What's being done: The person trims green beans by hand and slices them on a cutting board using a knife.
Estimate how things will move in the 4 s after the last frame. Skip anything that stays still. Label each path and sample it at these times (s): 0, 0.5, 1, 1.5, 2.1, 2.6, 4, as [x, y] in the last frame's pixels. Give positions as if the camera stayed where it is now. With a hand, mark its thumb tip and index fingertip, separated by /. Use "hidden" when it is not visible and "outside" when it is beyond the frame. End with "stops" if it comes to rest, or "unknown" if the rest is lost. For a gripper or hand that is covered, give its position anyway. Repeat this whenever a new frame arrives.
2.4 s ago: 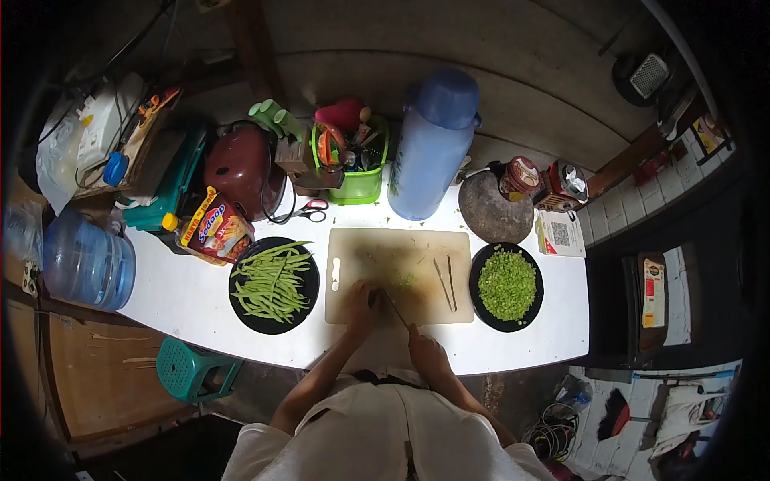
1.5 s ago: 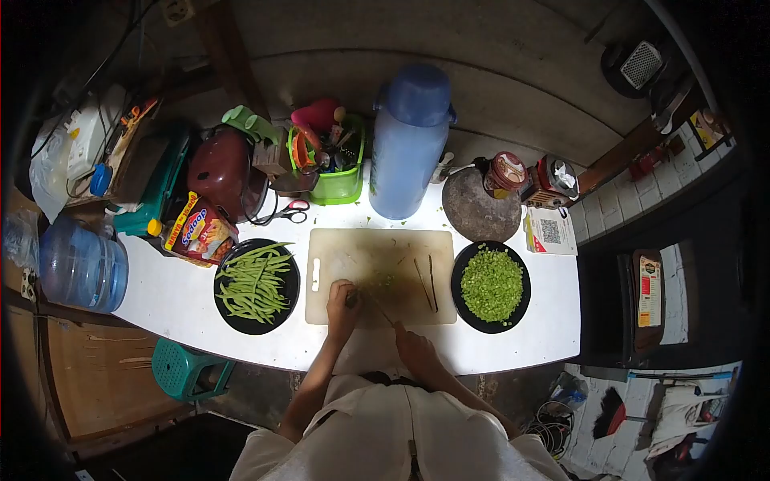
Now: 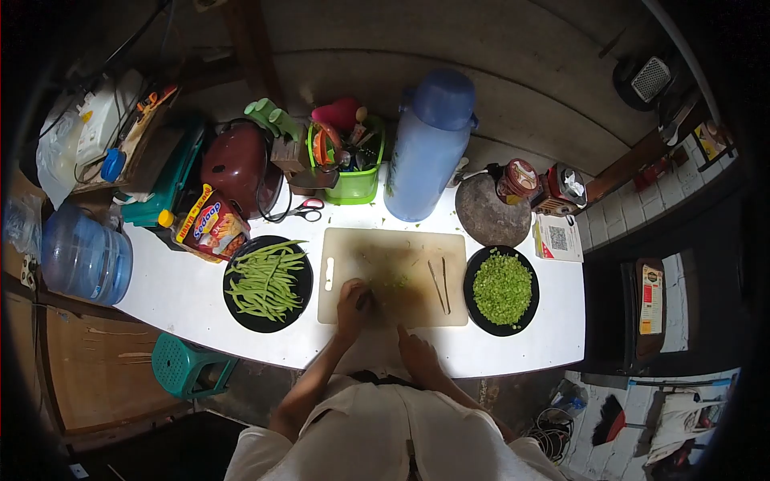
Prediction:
kitchen knife with black handle: [391, 317] [374, 295] [399, 311] [391, 316] [379, 296] [398, 317] [385, 296]
right hand: [402, 343]/[402, 325] [392, 322]/[390, 312] [411, 334]/[411, 316] [401, 343]/[402, 324] [390, 322]/[390, 307] [408, 342]/[409, 323] [394, 318]/[395, 307]

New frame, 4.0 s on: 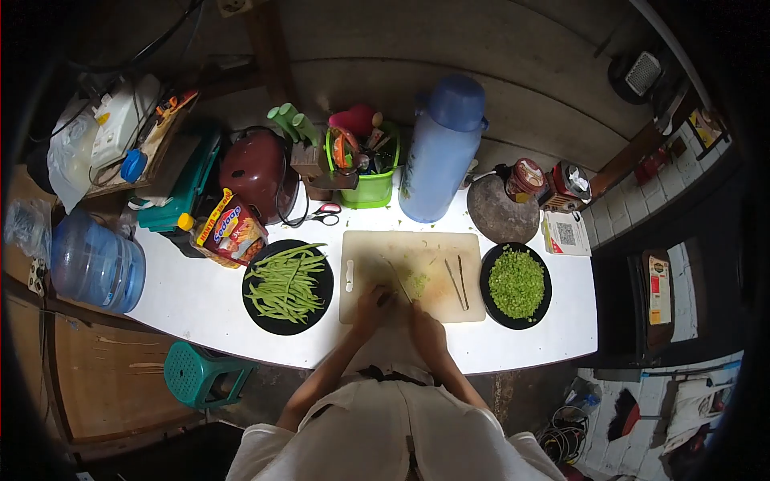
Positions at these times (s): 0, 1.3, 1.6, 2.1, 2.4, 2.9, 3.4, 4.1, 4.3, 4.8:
kitchen knife with black handle: [405, 295] [416, 318] [412, 316] [403, 304] [406, 310] [409, 314] [403, 303] [412, 308] [409, 307] [409, 318]
right hand: [415, 315]/[416, 305] [427, 337]/[428, 331] [422, 339]/[422, 323] [415, 330]/[416, 316] [414, 333]/[416, 321] [419, 333]/[422, 328] [414, 326]/[414, 315] [421, 332]/[424, 322] [419, 330]/[422, 323] [421, 344]/[422, 330]

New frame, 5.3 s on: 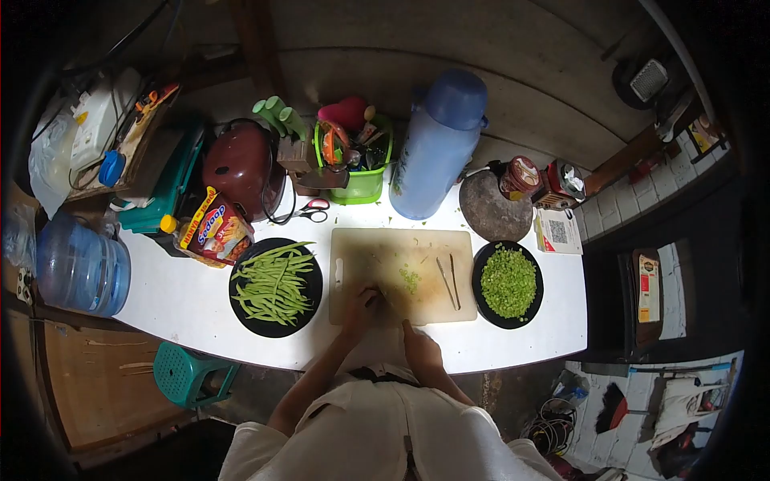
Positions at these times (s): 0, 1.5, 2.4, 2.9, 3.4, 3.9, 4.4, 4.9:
kitchen knife with black handle: [396, 313] [391, 303] [395, 314] [384, 301] [399, 316] [386, 305] [399, 310] [388, 314]
right hand: [409, 339]/[408, 321] [403, 329]/[403, 316] [405, 339]/[406, 322] [395, 325]/[394, 304] [408, 339]/[407, 327] [399, 329]/[398, 313] [409, 333]/[411, 321] [399, 338]/[399, 320]

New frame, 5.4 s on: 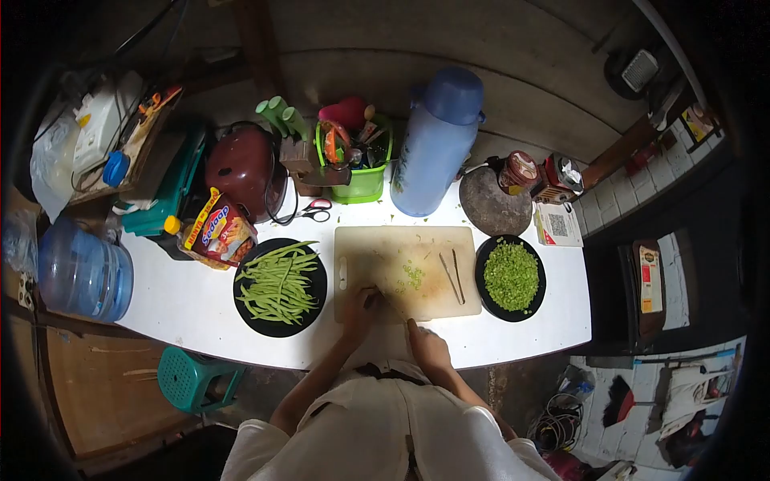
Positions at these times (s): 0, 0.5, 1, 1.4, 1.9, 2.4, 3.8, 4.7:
kitchen knife with black handle: [401, 314] [399, 304] [398, 318] [394, 318] [391, 305] [413, 308] [439, 319] [442, 261]
left hand: [376, 301]/[375, 293] [377, 299]/[376, 293] [374, 301]/[373, 293] [371, 302]/[371, 295] [372, 300]/[369, 294] [386, 298]/[384, 293] [392, 298]/[412, 277] [393, 266]/[402, 245]
right hand: [414, 335]/[411, 323] [413, 325]/[414, 319] [407, 339]/[410, 332] [403, 343]/[404, 332] [401, 329]/[401, 315] [418, 324]/[424, 319] [446, 343]/[459, 334] [449, 273]/[449, 268]

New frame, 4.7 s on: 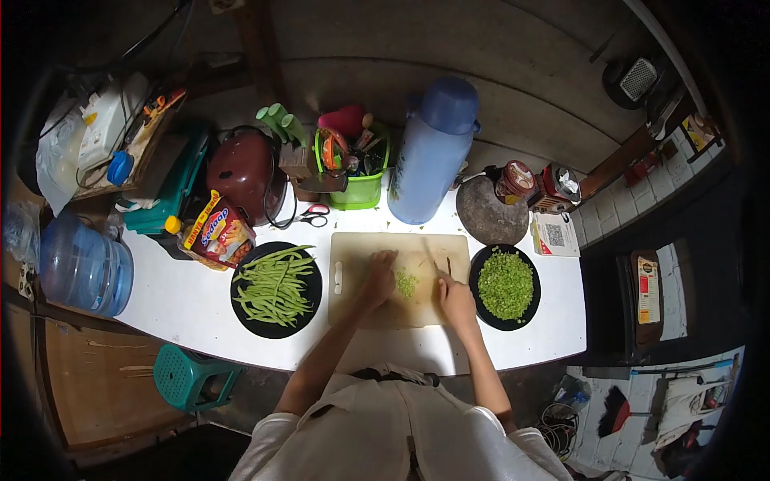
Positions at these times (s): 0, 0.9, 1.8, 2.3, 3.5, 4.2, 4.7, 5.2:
kitchen knife with black handle: [436, 268] [445, 266] [431, 298] stops
long green bean: hidden hidden hidden hidden hidden [259, 285] [301, 270] [362, 295]
left hand: [387, 272]/[397, 252] [377, 286]/[383, 279] [383, 306]/[383, 298] [337, 302]/[335, 294] [249, 296]/[248, 286] [236, 287]/[237, 279] [242, 276]/[246, 269] [360, 309]/[359, 292]
right hand: [442, 281]/[443, 275] [455, 284]/[455, 276] [427, 311]/[439, 295] [407, 304]/[405, 298] [284, 314]/[281, 296] [268, 290]/[271, 282] [323, 264]/[320, 261] [375, 287]/[370, 282]

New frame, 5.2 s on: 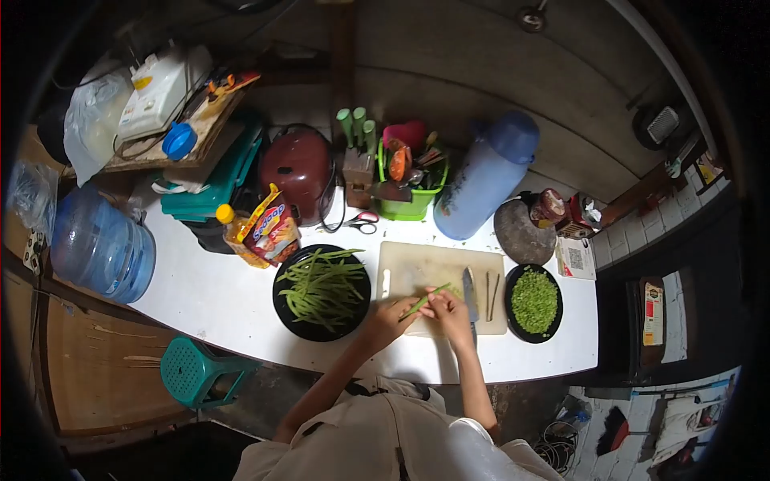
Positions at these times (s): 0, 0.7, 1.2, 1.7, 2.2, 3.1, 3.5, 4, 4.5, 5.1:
kitchen knife with black handle: [472, 308] [476, 312] [445, 333] [439, 335] [440, 307] [486, 341] [461, 338] [446, 337] [435, 330] [436, 333]
long green bean: [422, 302] [405, 319] [402, 329] [399, 336] [400, 334] [405, 331] [406, 321] stops
left hand: [418, 316]/[419, 300] [418, 307]/[413, 302] [420, 314]/[421, 308] [420, 316]/[419, 312] [422, 314]/[419, 306] [411, 288]/[411, 274] [413, 330]/[416, 322] [401, 320]/[401, 314] [418, 308]/[419, 301] [420, 312]/[418, 306]
right hand: [432, 296]/[426, 291] [477, 334]/[484, 328] [454, 346]/[457, 346] [442, 351]/[447, 348] [452, 325]/[455, 320] [496, 364]/[498, 365] [473, 361]/[476, 363] [454, 358]/[457, 360] [439, 351]/[445, 351] [443, 355]/[449, 351]

